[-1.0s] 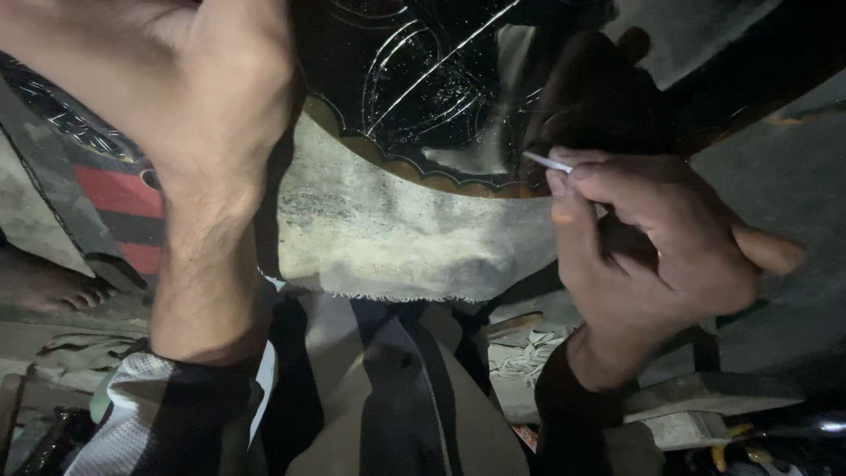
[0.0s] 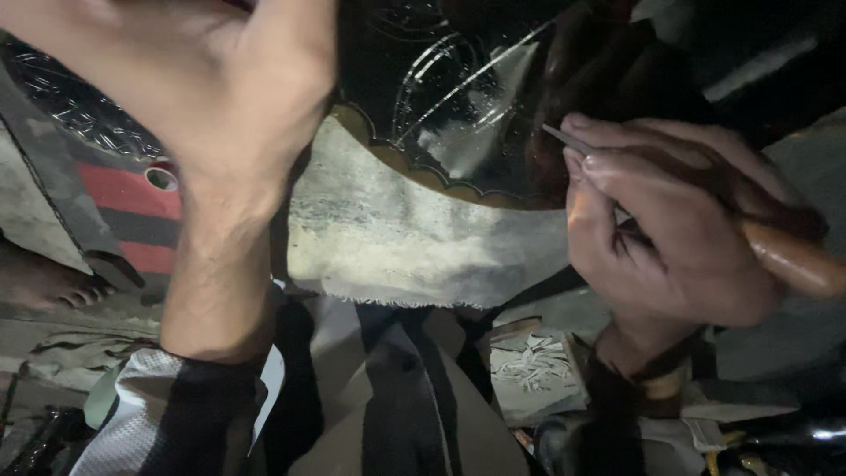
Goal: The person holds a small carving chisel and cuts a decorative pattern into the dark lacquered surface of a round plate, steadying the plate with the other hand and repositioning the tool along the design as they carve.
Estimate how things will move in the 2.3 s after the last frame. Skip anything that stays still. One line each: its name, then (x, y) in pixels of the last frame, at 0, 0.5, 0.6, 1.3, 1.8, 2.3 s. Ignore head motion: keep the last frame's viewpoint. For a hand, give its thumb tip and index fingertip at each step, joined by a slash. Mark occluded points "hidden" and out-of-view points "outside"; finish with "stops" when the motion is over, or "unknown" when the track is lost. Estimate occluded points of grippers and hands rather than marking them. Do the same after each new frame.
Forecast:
small carving chisel with wooden handle: (701, 214) (693, 216) (697, 218) (696, 229) (700, 221) (680, 229)
left hand: outside outside outside outside/(260, 8) outside outside
right hand: (578, 178)/(597, 161) (583, 184)/(599, 163) (582, 188)/(593, 171) (575, 179)/(583, 190) (610, 149)/(645, 155) (604, 160)/(622, 177)

